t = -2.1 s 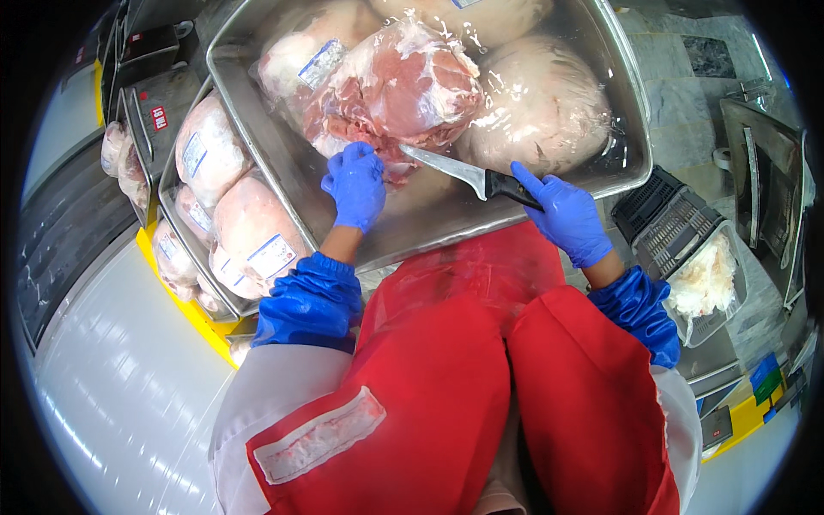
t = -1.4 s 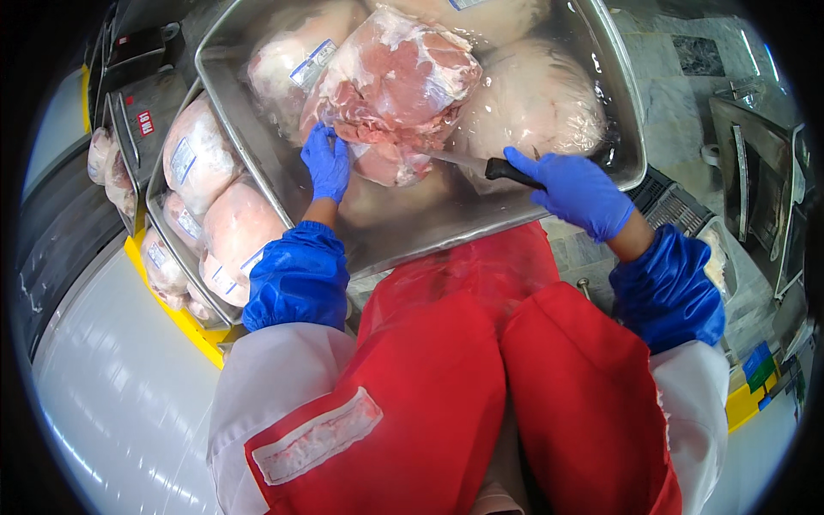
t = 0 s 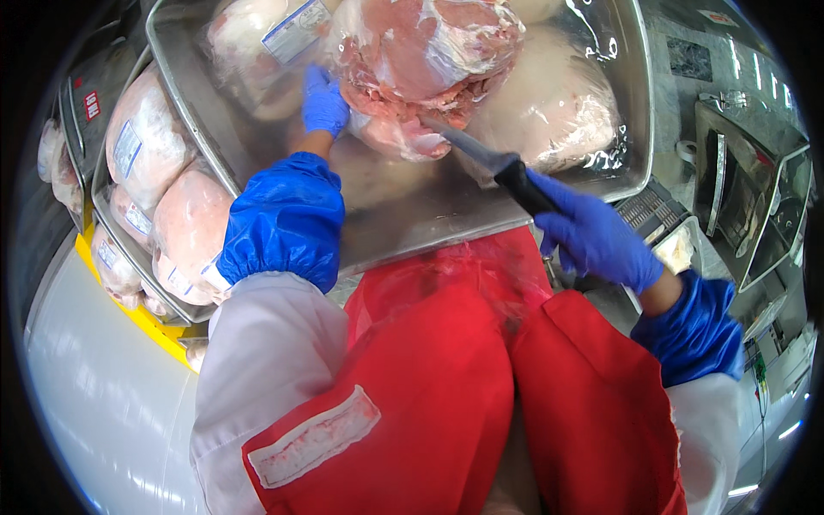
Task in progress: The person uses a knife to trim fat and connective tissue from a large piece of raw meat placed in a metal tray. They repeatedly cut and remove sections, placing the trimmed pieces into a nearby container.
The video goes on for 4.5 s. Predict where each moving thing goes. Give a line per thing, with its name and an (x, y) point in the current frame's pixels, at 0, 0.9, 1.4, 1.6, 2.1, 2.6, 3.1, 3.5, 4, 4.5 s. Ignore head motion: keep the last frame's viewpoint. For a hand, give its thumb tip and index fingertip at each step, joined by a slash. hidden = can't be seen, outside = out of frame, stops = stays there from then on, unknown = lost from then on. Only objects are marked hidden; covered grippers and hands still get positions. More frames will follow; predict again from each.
black-handled knife: (502, 166) (501, 151) (494, 137) (511, 155) (463, 172) (482, 176) (468, 179) (469, 178) (490, 185) (522, 187)
large unwrapped piece of raw meat: (422, 64) (445, 59) (451, 60) (449, 59) (456, 61) (457, 59) (464, 54) (460, 58) (450, 72) (450, 73)
left hand: (338, 79)/(321, 68) (366, 76)/(359, 71) (370, 77)/(364, 71) (365, 78)/(358, 72) (369, 79)/(364, 76) (367, 77)/(363, 78) (376, 72)/(372, 74) (369, 62)/(361, 52) (362, 49)/(344, 40) (360, 51)/(340, 42)
right hand: (538, 222)/(522, 172) (563, 203)/(525, 140) (572, 169)/(516, 136) (577, 200)/(523, 143) (491, 226)/(488, 167) (518, 240)/(514, 191) (486, 239)/(494, 189) (497, 235)/(496, 170) (537, 249)/(521, 184) (585, 258)/(556, 187)

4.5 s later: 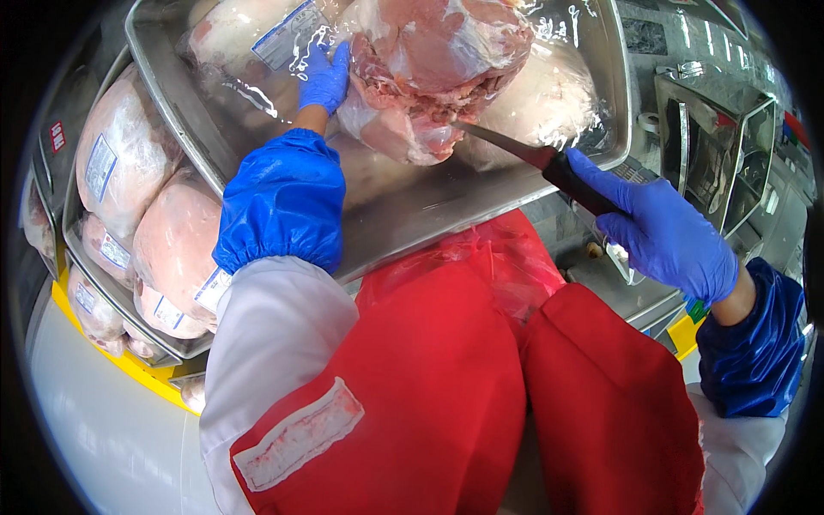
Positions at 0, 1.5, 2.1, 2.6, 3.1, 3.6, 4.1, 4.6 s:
black-handled knife: (546, 160) (515, 142) (501, 140) (502, 154) (504, 167) (488, 165) (513, 143) (465, 128)
large unwrapped piece of raw meat: (435, 67) (416, 58) (419, 58) (422, 56) (414, 58) (418, 54) stops
left hand: (347, 48)/(323, 41) (329, 53)/(306, 49) (331, 55)/(308, 53) (330, 53)/(306, 50) (328, 52)/(306, 50) (325, 53)/(303, 53) stops
right hand: (608, 216)/(577, 156) (559, 186)/(531, 131) (563, 176)/(522, 138) (539, 200)/(523, 145) (530, 209)/(523, 159) (511, 206)/(507, 158) (568, 176)/(532, 135) (523, 162)/(482, 134)

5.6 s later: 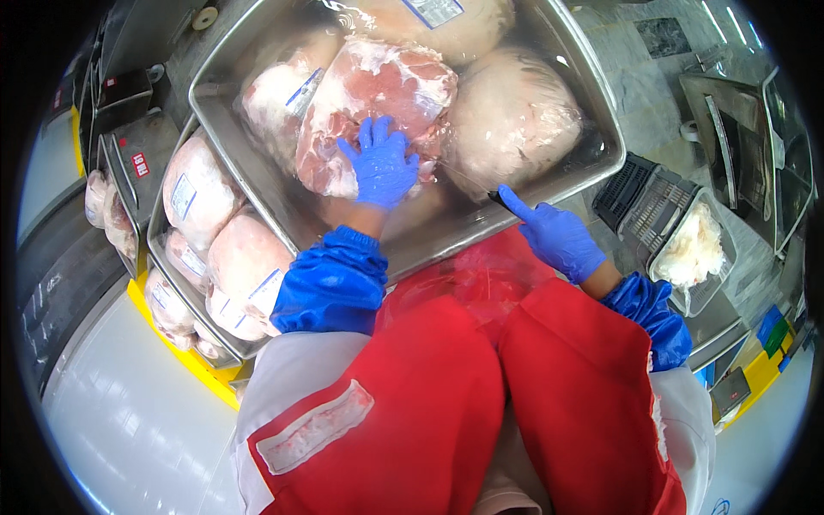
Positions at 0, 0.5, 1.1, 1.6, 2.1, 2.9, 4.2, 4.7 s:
black-handled knife: (492, 194) (539, 170) (530, 145) (646, 324) (665, 313) hidden hidden hidden
left hand: (406, 152)/(399, 140) (383, 135)/(375, 137) (381, 198)/(380, 204) (625, 194)/(625, 192) (708, 275)/(713, 257) (403, 225)/(399, 221) (395, 211)/(401, 213) (322, 172)/(332, 161)
right hand: (529, 226)/(507, 189) (570, 216)/(559, 171) (547, 200)/(548, 158) (620, 351)/(647, 335) (644, 335)/(656, 325) (565, 161)/(554, 140) (443, 214)/(442, 207) (459, 52)/(460, 43)

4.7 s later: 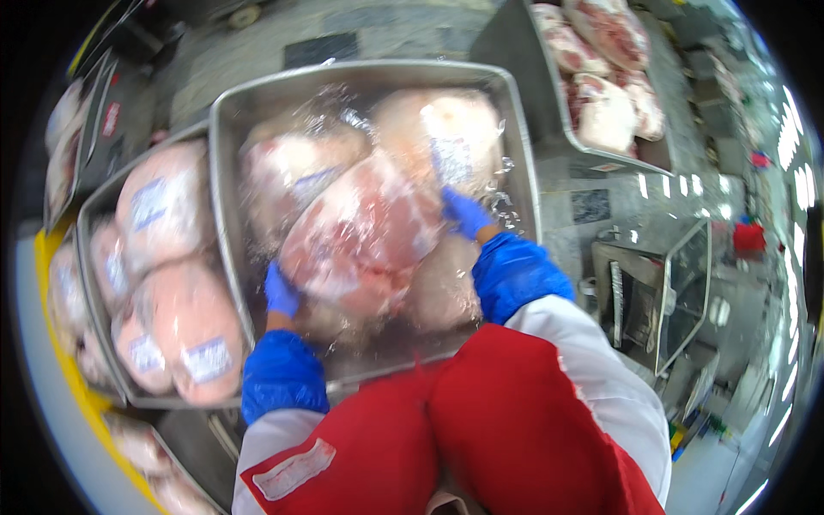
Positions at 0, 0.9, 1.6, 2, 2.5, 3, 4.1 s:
large unwrapped piece of raw meat: (363, 234) (468, 239) (660, 121) (671, 135) (685, 136) (689, 125) (686, 148)
left hand: (284, 258)/(294, 251) (292, 265)/(319, 237) (599, 89)/(598, 87) (633, 120)/(625, 106) (632, 144)/(630, 131) (633, 139)/(629, 140) (530, 353)/(515, 352)
right hand: (442, 204)/(442, 195) (531, 212)/(515, 202) (672, 131)/(659, 121) (671, 140)/(671, 139) (693, 143)/(683, 135) (663, 147)/(667, 133) (464, 232)/(451, 216)

